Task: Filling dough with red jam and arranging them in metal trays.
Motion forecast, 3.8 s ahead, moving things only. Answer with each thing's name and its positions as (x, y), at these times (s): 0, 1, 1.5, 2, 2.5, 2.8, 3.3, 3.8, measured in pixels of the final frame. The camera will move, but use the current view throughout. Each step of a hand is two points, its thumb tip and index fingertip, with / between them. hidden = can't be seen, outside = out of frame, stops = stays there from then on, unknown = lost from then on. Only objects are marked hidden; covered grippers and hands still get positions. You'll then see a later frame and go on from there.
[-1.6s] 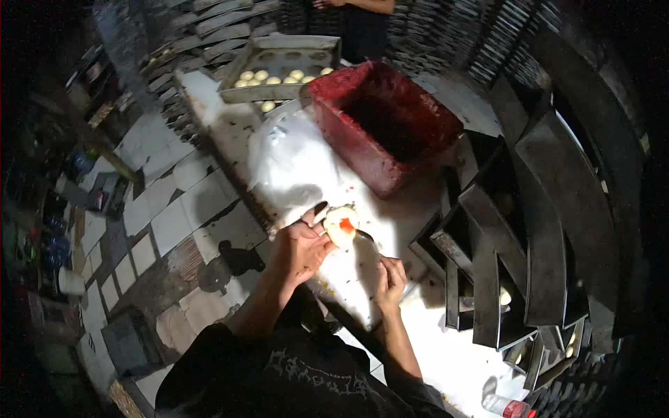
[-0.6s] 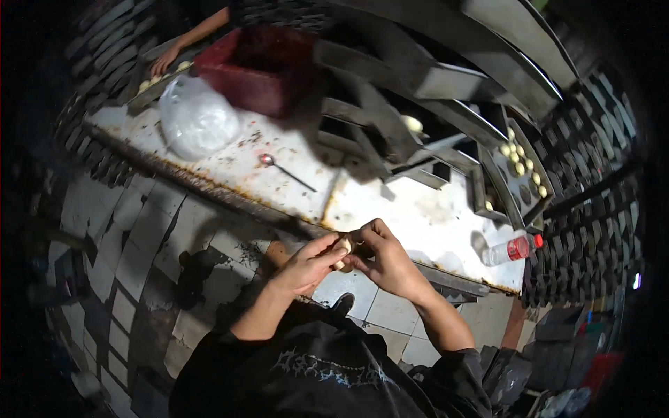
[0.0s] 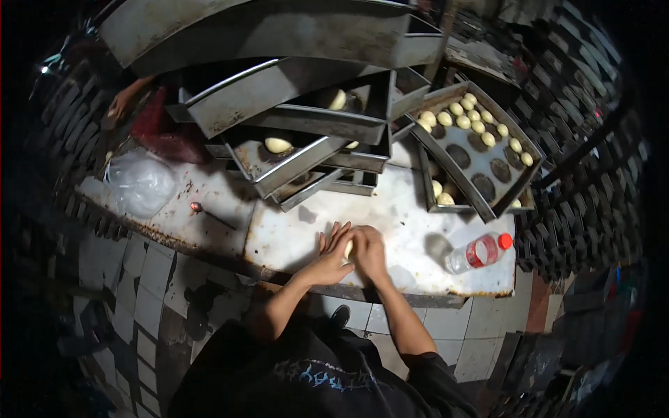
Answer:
deep metal baking tray: (261, 31) outside outside (262, 4) stops
pale dough ball: (348, 250) hidden (226, 0) stops
pale dough ball: (488, 139) hidden hidden (490, 126) (359, 235) (195, 316) (201, 271) (140, 184)
left hand: (347, 262)/(348, 231) (208, 127)/(220, 132) (205, 135)/(218, 131) (163, 211)/(149, 180) (286, 295)/(329, 280) (191, 317)/(192, 303) (206, 276)/(199, 261) (157, 200)/(168, 184)

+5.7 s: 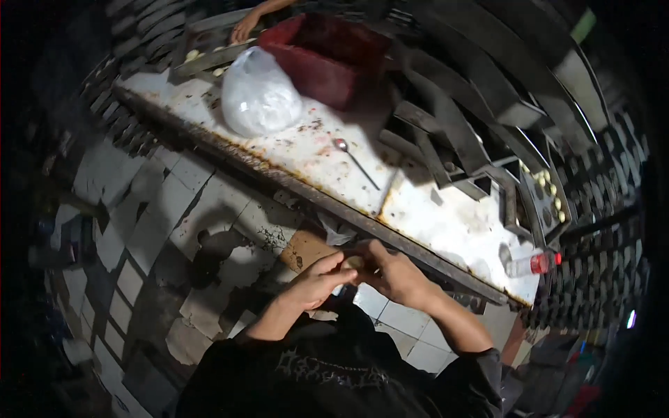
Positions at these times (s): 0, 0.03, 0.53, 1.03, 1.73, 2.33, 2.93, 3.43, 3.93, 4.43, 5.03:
deep metal baking tray: (538, 68) (538, 68) (538, 68) (538, 68) (525, 60) (524, 53) (531, 50) stops
pale dough ball: (352, 265) (356, 274) (465, 246) (516, 181) (574, 13) hidden hidden hidden hidden hidden hidden
pale dough ball: (558, 204) (558, 204) (558, 204) (558, 204) (558, 204) (558, 204) (473, 233) (375, 256) (330, 249) (372, 198) (347, 196)
left hand: (351, 266)/(360, 254) (360, 275)/(369, 263) (478, 256)/(486, 237) (503, 176)/(489, 136) (505, 158)/(503, 136) (459, 96)/(453, 74) (503, 109)/(492, 83) (429, 279)/(434, 267) (339, 244)/(344, 236) (367, 157)/(366, 143) (308, 123)/(319, 128)
right hand: (364, 277)/(365, 264) (370, 280)/(371, 266) (490, 252)/(488, 248) (466, 235)/(465, 241) (572, 12)/(570, 14) (587, 166)/(587, 168) (559, 217)/(563, 214) (464, 328)/(456, 313) (367, 170)/(373, 165) (375, 105)/(380, 105) (354, 77)/(359, 79)

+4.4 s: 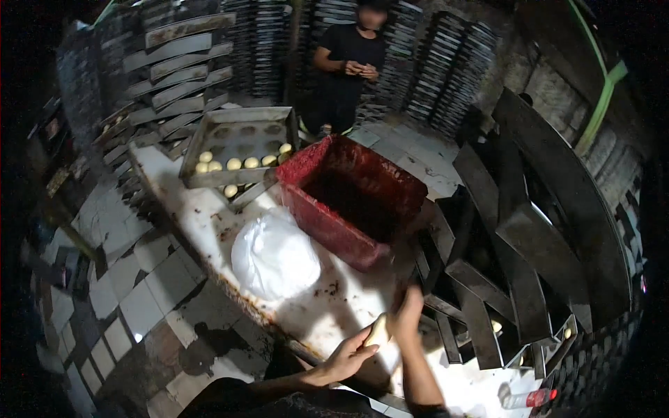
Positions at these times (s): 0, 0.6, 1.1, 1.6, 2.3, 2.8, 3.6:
metal spoon: hidden hidden (378, 280) (375, 319) (388, 340) stops
pale dough ball: (377, 331) (352, 327) (336, 283) (307, 289) (364, 372) (418, 364) (424, 410)
left hand: (378, 347)/(380, 325) (321, 298)/(332, 298) (329, 273)/(347, 271) (298, 337)/(290, 297) outside/(406, 415) (459, 394)/(470, 385) (531, 349)/(548, 318)
right hand: (395, 290)/(401, 289) (376, 232)/(381, 232) (386, 302)/(382, 299) (383, 332)/(384, 323) outside (476, 389)/(477, 383) outside/(459, 416)

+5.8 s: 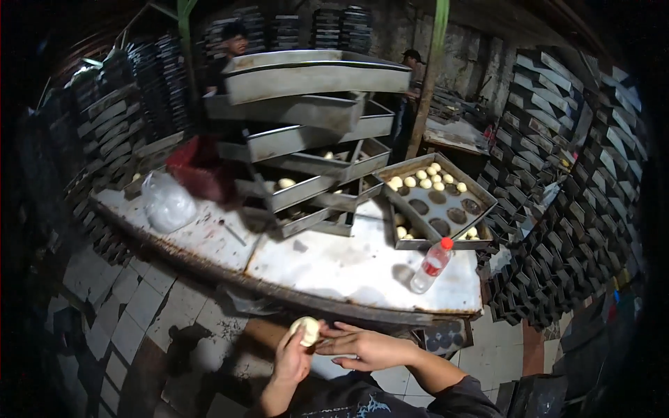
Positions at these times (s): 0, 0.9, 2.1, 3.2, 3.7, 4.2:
metal spoon: (232, 231) (226, 224) (203, 170) (229, 231) stops
pale dough ball: (304, 331) (197, 295) (202, 220) (189, 289) (294, 285) hidden
left hand: (295, 329)/(307, 323) (190, 291)/(193, 284) (180, 209)/(190, 206) (181, 284)/(187, 276) (295, 279)/(300, 275) (260, 243)/(259, 226)
right hand: (339, 358)/(321, 344) (242, 237)/(242, 231) (212, 175)/(216, 177) (176, 291)/(179, 284) (296, 311)/(292, 293) (338, 292)/(337, 287)

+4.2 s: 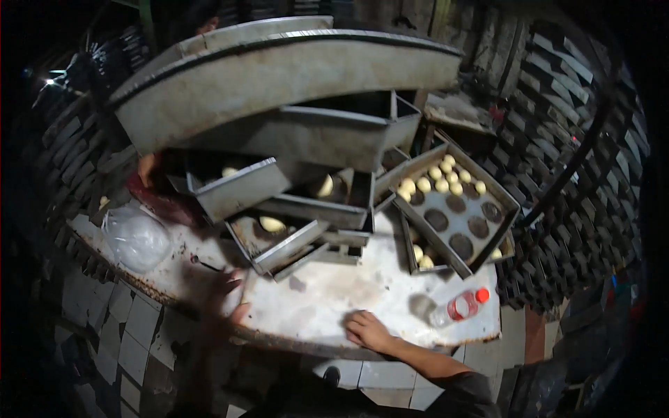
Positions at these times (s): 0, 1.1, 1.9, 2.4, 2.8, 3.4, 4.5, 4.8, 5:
metal spoon: (207, 264) (207, 264) (207, 264) (207, 264) (207, 264) (216, 254) (187, 218) (178, 206) (183, 241)
deep metal baking tray: (282, 78) (278, 95) (291, 63) stops
pale dough ball: hidden hidden hidden (438, 185) (297, 348) (209, 325) (152, 270) (173, 247) (185, 241)
left hand: (250, 307)/(245, 285) (249, 230)/(246, 222) (186, 245)/(175, 231) (249, 379)/(245, 374) (290, 365)/(301, 351) (191, 331)/(198, 323) (147, 272)/(158, 269) (144, 244)/(154, 237) (145, 239)/(157, 232)
right hand: (349, 327)/(348, 322) (241, 47)/(240, 46) (472, 233)/(455, 224) (444, 185)/(448, 181) (320, 398)/(294, 390) (223, 262)/(225, 252) (191, 186)/(197, 184) (168, 210)/(169, 206) (181, 249)/(175, 240)

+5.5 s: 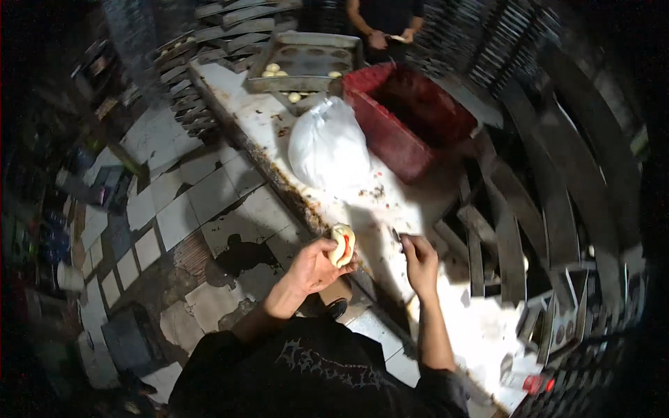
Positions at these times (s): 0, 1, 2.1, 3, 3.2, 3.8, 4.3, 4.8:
metal spoon: (398, 237) (398, 254) stops
deep metal baking tray: (591, 146) (591, 146) (590, 174) (592, 177) (587, 176) (542, 174) (586, 183) (592, 177)
pale dough ball: (342, 246) hidden hidden (598, 120) (598, 120) (598, 120) (598, 120) hidden
left hand: (335, 244)/(353, 235) (470, 343)/(484, 331) (553, 277)/(572, 251) (551, 277)/(557, 261) (548, 280)/(552, 266) (474, 238)/(475, 229) (550, 259)/(546, 253) (556, 279)/(558, 267)
right hand: (404, 244)/(401, 241) (490, 347)/(491, 341) (492, 184)/(478, 171) (605, 148)/(606, 141) unknown

